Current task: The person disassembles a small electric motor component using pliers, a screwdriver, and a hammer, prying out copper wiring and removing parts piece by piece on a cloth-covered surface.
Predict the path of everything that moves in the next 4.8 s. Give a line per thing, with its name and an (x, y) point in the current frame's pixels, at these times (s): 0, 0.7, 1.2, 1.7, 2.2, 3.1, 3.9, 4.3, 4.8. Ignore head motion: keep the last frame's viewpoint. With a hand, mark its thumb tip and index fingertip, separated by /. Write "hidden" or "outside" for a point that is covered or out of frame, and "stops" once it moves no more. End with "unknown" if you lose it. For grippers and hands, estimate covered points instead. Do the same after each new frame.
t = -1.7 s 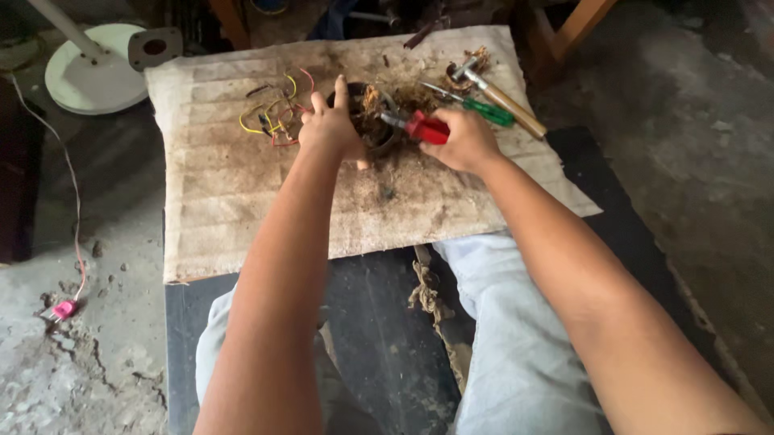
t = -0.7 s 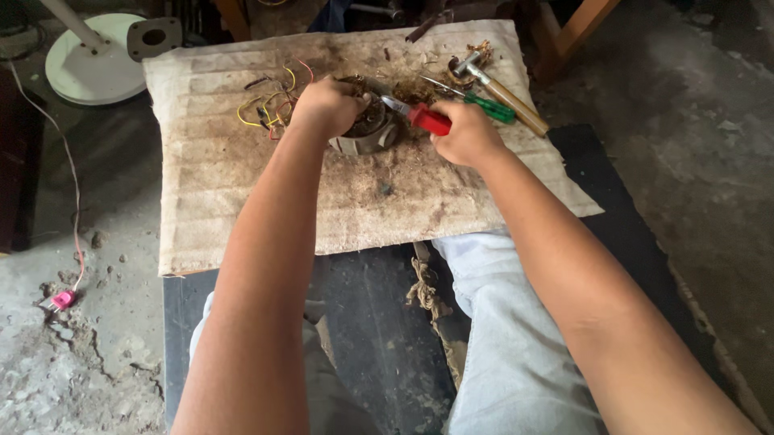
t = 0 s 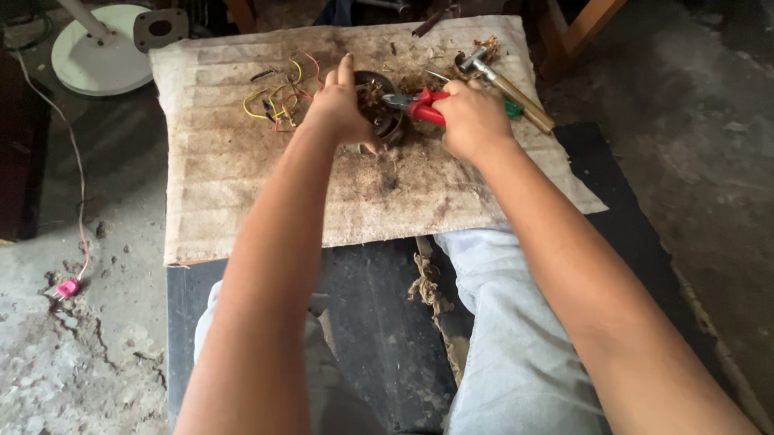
red-handled cutting pliers: (422, 108) (418, 111) (419, 116) (406, 105) (418, 115) (413, 118) (419, 109) stops
right hand: (454, 134)/(439, 123) (455, 141)/(453, 113) (447, 152)/(447, 119) (436, 119)/(435, 91) (455, 128)/(440, 125) (433, 136)/(437, 127) (454, 125)/(446, 85) (424, 145)/(455, 91) (427, 139)/(454, 97)

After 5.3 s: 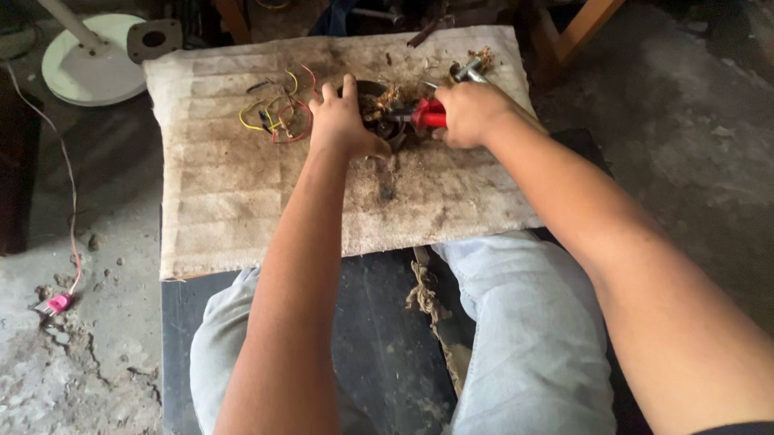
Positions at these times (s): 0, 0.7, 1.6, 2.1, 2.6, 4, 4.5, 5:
tangled copper wire clump: (387, 100) (385, 99) (380, 97) (381, 101) (380, 101) (389, 101) (389, 100) (407, 103)
left hand: (384, 159)/(344, 73) (385, 158)/(343, 67) (387, 157)/(343, 63) (385, 159)/(341, 69) (385, 159)/(339, 70) (386, 159)/(342, 68) (392, 157)/(337, 69) (384, 138)/(386, 60)
right hand: (443, 140)/(450, 107) (457, 142)/(445, 121) (445, 138)/(448, 117) (457, 137)/(439, 121) (456, 140)/(448, 127) (422, 136)/(439, 106) (420, 128)/(436, 110) (449, 131)/(451, 113)

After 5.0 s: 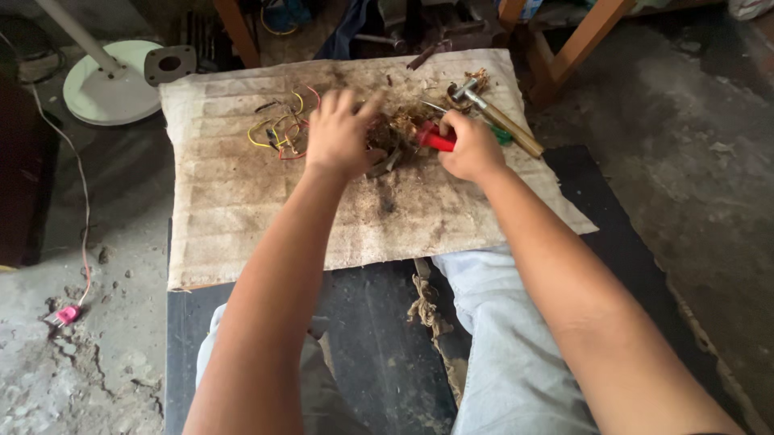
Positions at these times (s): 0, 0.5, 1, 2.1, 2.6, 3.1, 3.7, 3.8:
red-handled cutting pliers: (432, 138) (432, 126) (414, 122) (402, 127) (395, 137) (399, 140) (414, 137) (425, 124)
round metal motor housing: (377, 147) (373, 145) (367, 146) (365, 147) (363, 150) (360, 132) stops
tangled copper wire clump: (403, 126) (376, 116) (375, 121) (368, 122) (373, 122) (378, 124) (400, 113) (416, 93)
left hand: (381, 158)/(383, 86) (378, 119)/(361, 110) (361, 125)/(365, 112) (358, 122)/(360, 103) (369, 123)/(365, 103) (371, 182)/(327, 91) (372, 182)/(318, 98) (371, 182)/(320, 99)
right hand: (444, 152)/(446, 134) (453, 146)/(441, 136) (447, 151)/(423, 127) (439, 153)/(425, 137) (416, 161)/(426, 155) (398, 161)/(416, 135) (414, 146)/(425, 129) (416, 133)/(429, 123)

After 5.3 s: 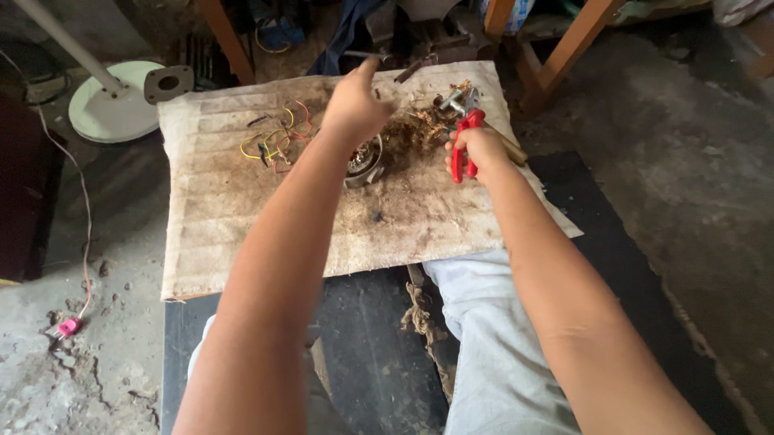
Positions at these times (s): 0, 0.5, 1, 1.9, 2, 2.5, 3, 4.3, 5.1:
red-handled cutting pliers: (467, 128) (465, 133) (462, 131) (460, 130) (461, 130) (442, 146) (470, 97) (423, 113) (411, 133)
round metal motor housing: (364, 160) (365, 150) (357, 151) (361, 146) (360, 146) (360, 152) (361, 153) (354, 113) (357, 157)
left hand: (392, 103)/(374, 59) (354, 152)/(365, 140) (338, 150)/(340, 126) (340, 144)/(339, 134) (340, 145)/(338, 135) (337, 147)/(341, 148) (334, 147)/(338, 145) (389, 128)/(320, 89) (362, 198)/(320, 116)
right hand: (458, 144)/(454, 137) (461, 148)/(457, 144) (460, 151)/(452, 146) (459, 151)/(450, 145) (458, 150)/(450, 146) (447, 152)/(450, 160) (458, 128)/(466, 107) (418, 143)/(419, 128) (418, 153)/(414, 144)

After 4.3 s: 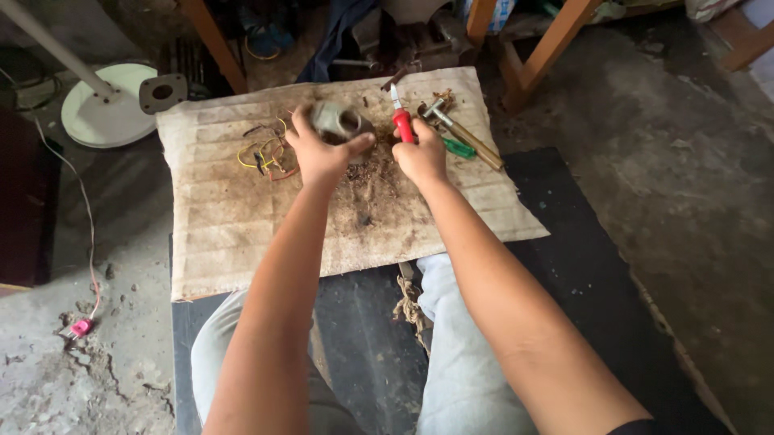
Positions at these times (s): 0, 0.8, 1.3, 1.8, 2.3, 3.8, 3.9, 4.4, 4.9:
red-handled cutting pliers: (403, 121) (393, 139) (371, 155) (374, 161) (357, 162) (373, 168) (373, 165) (372, 153) (373, 154)
round metal motor housing: (339, 124) (343, 164) (345, 156) stops
left hand: (371, 138)/(305, 103) (349, 202)/(307, 127) (354, 200)/(322, 121) (359, 195)/(310, 126) (360, 193)/(312, 127) (361, 191)/(308, 128) (363, 191)/(309, 133) (372, 182)/(300, 144) (364, 192)/(307, 125)
right hand: (399, 149)/(400, 135) (401, 158)/(396, 149) (391, 174)/(379, 151) (403, 183)/(377, 163) (388, 175)/(382, 153) (398, 196)/(387, 155) (401, 190)/(388, 148) (403, 169)/(401, 152) (403, 178)/(399, 162)

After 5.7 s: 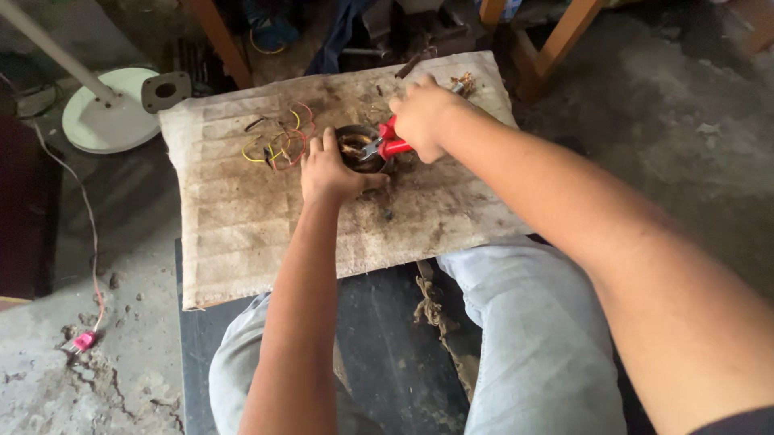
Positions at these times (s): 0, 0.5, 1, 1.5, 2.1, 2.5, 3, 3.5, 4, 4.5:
red-handled cutting pliers: (388, 140) (397, 149) (396, 149) (396, 151) (395, 145) (399, 130) (386, 133) (394, 151) (382, 148) (375, 172)
right hand: (434, 151)/(424, 136) (430, 172)/(415, 154) (428, 173)/(413, 157) (422, 175)/(408, 154) (432, 169)/(406, 147) (430, 161)/(413, 130) (389, 150)/(400, 140) (403, 146)/(394, 129) (395, 133)/(390, 136) (376, 141)/(377, 138)

